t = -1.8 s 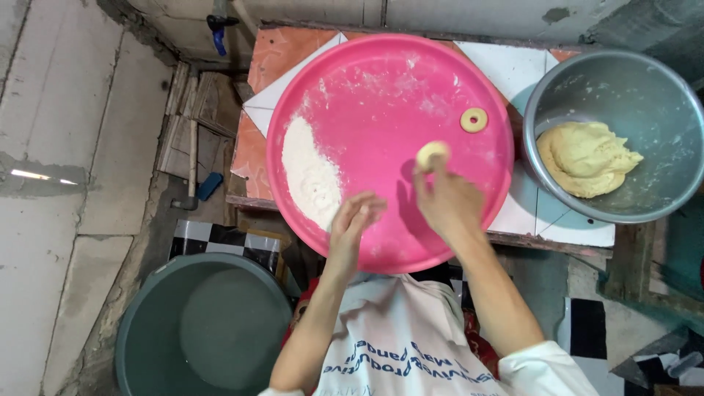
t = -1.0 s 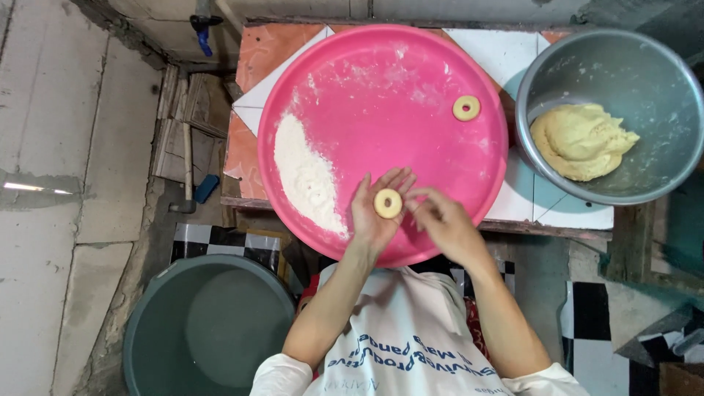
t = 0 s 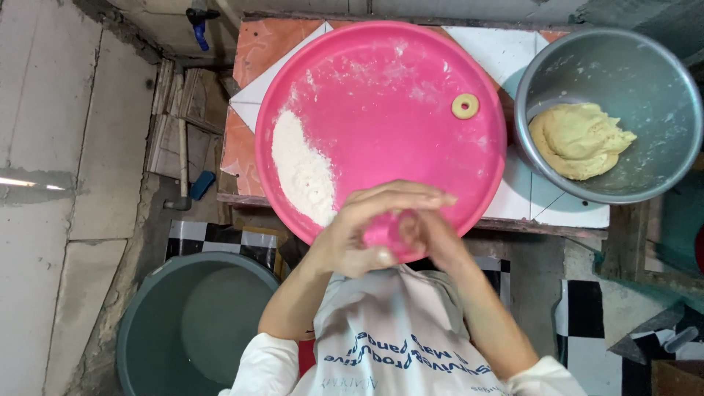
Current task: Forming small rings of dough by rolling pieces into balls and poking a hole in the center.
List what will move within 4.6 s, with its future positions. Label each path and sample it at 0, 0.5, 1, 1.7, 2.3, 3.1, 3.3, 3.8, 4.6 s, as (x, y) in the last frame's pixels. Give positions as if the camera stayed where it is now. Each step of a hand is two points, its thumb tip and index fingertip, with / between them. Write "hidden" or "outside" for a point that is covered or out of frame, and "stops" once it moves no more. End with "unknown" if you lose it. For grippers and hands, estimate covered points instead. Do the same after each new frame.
small yellow dough ring: (409, 164) (416, 145) (402, 188) (430, 142) (393, 183) (427, 134) (412, 154) (398, 191) (405, 145)
left hand: (399, 260)/(441, 197) (358, 197)/(370, 184) (380, 152)/(411, 142) (352, 186)/(364, 176) (372, 150)/(403, 143) (350, 186)/(366, 175) (367, 194)/(377, 187) (376, 150)/(403, 138) (380, 208)/(386, 200)
right hand: (413, 196)/(400, 224) (407, 164)/(418, 149) (426, 181)/(403, 203) (414, 163)/(424, 154) (419, 175)/(400, 183) (411, 157)/(426, 147) (400, 167)/(410, 155) (422, 177)/(401, 207) (395, 172)/(405, 155)

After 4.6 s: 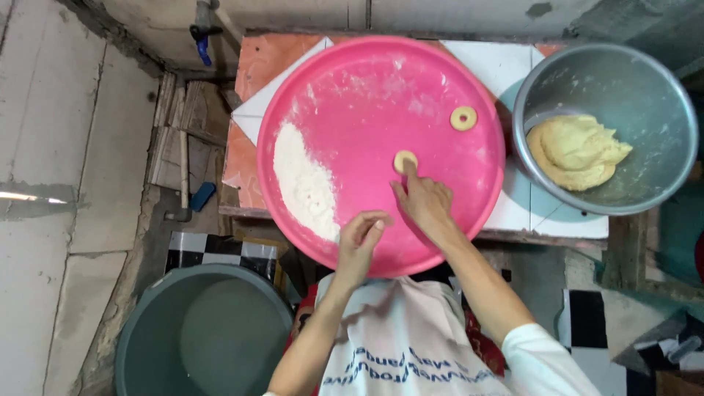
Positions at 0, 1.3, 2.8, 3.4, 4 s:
small yellow dough ring: (406, 162) (415, 167) (401, 179) (405, 181) (404, 187)
left hand: (382, 224)/(388, 216) (377, 200)/(380, 189) (381, 201)/(377, 182) (404, 195)/(409, 170) (404, 202)/(414, 180)
right hand: (397, 187)/(407, 171) (402, 180)/(416, 168) (413, 193)/(419, 177) (411, 194)/(415, 177) (420, 194)/(420, 178)

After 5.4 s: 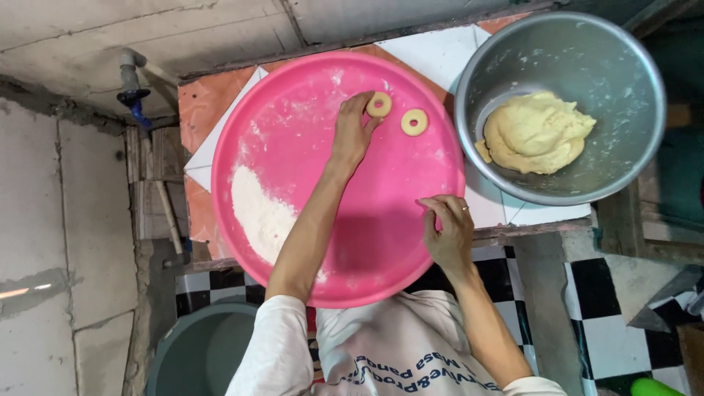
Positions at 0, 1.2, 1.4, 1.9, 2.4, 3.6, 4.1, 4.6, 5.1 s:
small yellow dough ring: (378, 105) (394, 105) (393, 101) (392, 104) (405, 162) stops
left hand: (382, 122)/(374, 94) (389, 120)/(401, 96) (391, 119)/(392, 89) (393, 122)/(395, 91) (388, 121)/(391, 89) (365, 300)/(358, 283) (359, 329)/(364, 322) (388, 359)/(391, 344) (552, 234)/(578, 170)
right hand: (432, 208)/(418, 200) (430, 208)/(416, 199) (430, 208)/(416, 200) (430, 208)/(416, 201) (431, 207)/(415, 201) (373, 340)/(363, 320) (390, 366)/(386, 362) (550, 277)/(544, 250) (560, 231)/(579, 183)

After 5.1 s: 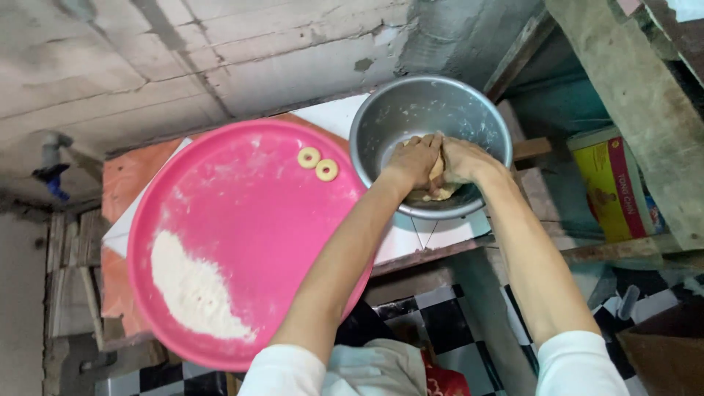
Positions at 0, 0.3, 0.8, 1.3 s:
small lump of yellow dough: hidden hidden (447, 159) (420, 122)
left hand: (435, 195)/(437, 137) (438, 177)/(439, 138) (436, 171)/(435, 159) (414, 142)/(425, 115)
right hand: (435, 185)/(440, 147) (452, 171)/(454, 152) (449, 168)/(449, 160) (440, 183)/(442, 157)

